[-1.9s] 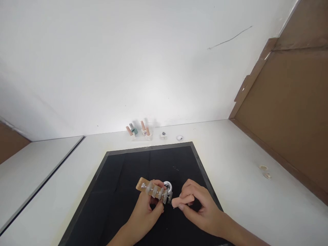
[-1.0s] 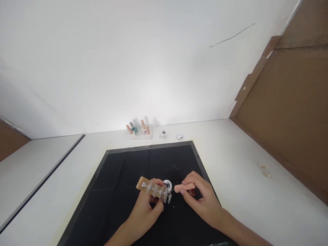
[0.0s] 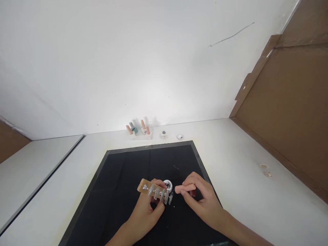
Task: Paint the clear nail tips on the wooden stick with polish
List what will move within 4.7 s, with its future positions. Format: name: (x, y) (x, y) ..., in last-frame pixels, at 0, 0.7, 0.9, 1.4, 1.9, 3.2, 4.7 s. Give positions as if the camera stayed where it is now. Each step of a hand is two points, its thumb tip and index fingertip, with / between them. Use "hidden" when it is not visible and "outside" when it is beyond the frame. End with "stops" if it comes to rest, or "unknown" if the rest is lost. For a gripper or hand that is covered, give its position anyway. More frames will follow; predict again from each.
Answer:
wooden stick with clear nail tips: (154, 191) (154, 191) (154, 192) (154, 192) (155, 191) (154, 191) (150, 181)
pink nail polish brush cap: (184, 189) (183, 193) (183, 191) (184, 187) (183, 195) (183, 201) (186, 189)
left hand: (162, 200)/(167, 189) (162, 200)/(167, 188) (162, 200)/(166, 189) (161, 200)/(166, 188) (162, 201)/(166, 189) (161, 199)/(165, 188) (163, 195)/(161, 180)
right hand: (183, 189)/(182, 193) (182, 194)/(180, 199) (182, 191)/(180, 195) (183, 188)/(183, 192) (183, 195)/(183, 202) (183, 202)/(185, 208) (187, 191)/(183, 193)

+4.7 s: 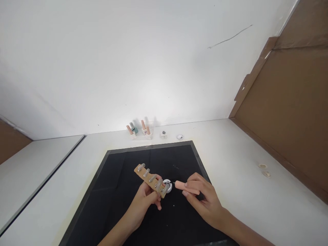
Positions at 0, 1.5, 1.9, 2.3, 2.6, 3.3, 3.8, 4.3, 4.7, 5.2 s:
wooden stick with clear nail tips: (151, 180) (161, 193) (161, 193) (160, 195) (159, 194) (159, 197) (162, 199) stops
pink nail polish brush cap: (186, 187) (180, 197) (183, 194) (187, 187) (187, 187) (186, 192) (180, 196) (186, 195) (181, 195) (186, 193)
left hand: (163, 194)/(162, 179) (161, 207)/(172, 184) (161, 207)/(172, 184) (159, 210)/(172, 184) (158, 201)/(171, 183) (158, 180)/(172, 189) (161, 184)/(173, 194) stops
right hand: (186, 190)/(183, 192) (185, 206)/(183, 206) (187, 200)/(187, 204) (189, 189)/(190, 195) (189, 187)/(190, 193) (189, 194)/(188, 197) (187, 205)/(182, 204) (189, 200)/(188, 203) (188, 205)/(182, 204) (192, 197)/(188, 202)

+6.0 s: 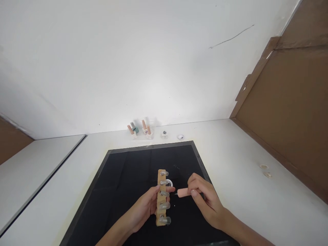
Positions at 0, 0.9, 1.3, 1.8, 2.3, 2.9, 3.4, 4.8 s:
wooden stick with clear nail tips: (162, 197) (163, 199) (166, 199) (171, 205) (171, 206) stops
pink nail polish brush cap: (188, 192) (190, 180) stops
left hand: (160, 183)/(173, 190) (162, 185)/(175, 192) (166, 193)/(177, 187) (172, 201)/(177, 187) (173, 204)/(179, 188) (172, 204)/(178, 189) (171, 206)/(178, 191) (172, 207)/(178, 192)
right hand: (191, 190)/(187, 199) (195, 180)/(191, 183) (196, 175)/(194, 180) (192, 178)/(190, 178) (189, 179)/(188, 180) (191, 176)/(190, 178) (189, 178)/(189, 180) (191, 175)/(190, 178)

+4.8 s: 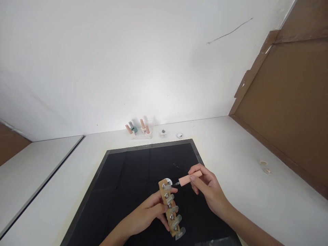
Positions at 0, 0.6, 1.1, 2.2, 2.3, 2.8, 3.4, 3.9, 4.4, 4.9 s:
right hand: (190, 173)/(189, 176) (188, 175)/(187, 178) (189, 171)/(188, 175) (185, 171)/(185, 177) (185, 170)/(187, 177) (186, 170)/(186, 176) (193, 170)/(191, 172) (187, 185)/(185, 184) (188, 183)/(187, 187) (189, 184)/(186, 184)

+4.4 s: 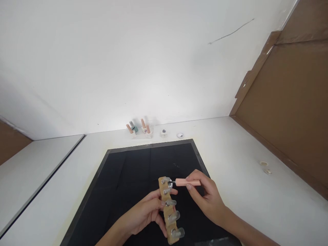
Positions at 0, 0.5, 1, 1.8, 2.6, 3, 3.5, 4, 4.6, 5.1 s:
left hand: (167, 204)/(177, 193) (167, 204)/(176, 193) (169, 210)/(178, 196) (165, 205)/(176, 193) (162, 198)/(173, 186) (163, 200)/(173, 187) (163, 200)/(174, 188) (162, 200)/(173, 188) (166, 200)/(175, 188) (164, 198)/(174, 187)
right hand: (188, 184)/(187, 187) (189, 184)/(187, 184) (186, 186)/(184, 186) (190, 181)/(187, 183) (187, 177)/(185, 182) (185, 179)/(183, 182) (185, 178)/(184, 182) (185, 177)/(185, 181) (184, 182)/(182, 185) (184, 179)/(182, 184)

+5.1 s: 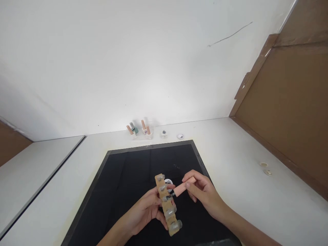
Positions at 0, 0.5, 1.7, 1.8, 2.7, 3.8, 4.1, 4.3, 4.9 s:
wooden stick with clear nail tips: (167, 204) (164, 202) (163, 198) (162, 196) (163, 188) stops
pink nail polish brush cap: (183, 187) (185, 183) (184, 183) (184, 182) (187, 176) stops
left hand: (164, 199)/(174, 188) (161, 196)/(172, 185) (161, 193)/(171, 183) (160, 192)/(170, 182) (164, 190)/(166, 179) (166, 192)/(167, 181) (166, 192)/(167, 183) (164, 189)/(167, 184) (162, 185)/(168, 177)
right hand: (184, 180)/(183, 185) (186, 177)/(185, 181) (185, 178)/(184, 181) (185, 178)/(184, 180) (191, 167)/(190, 172) stops

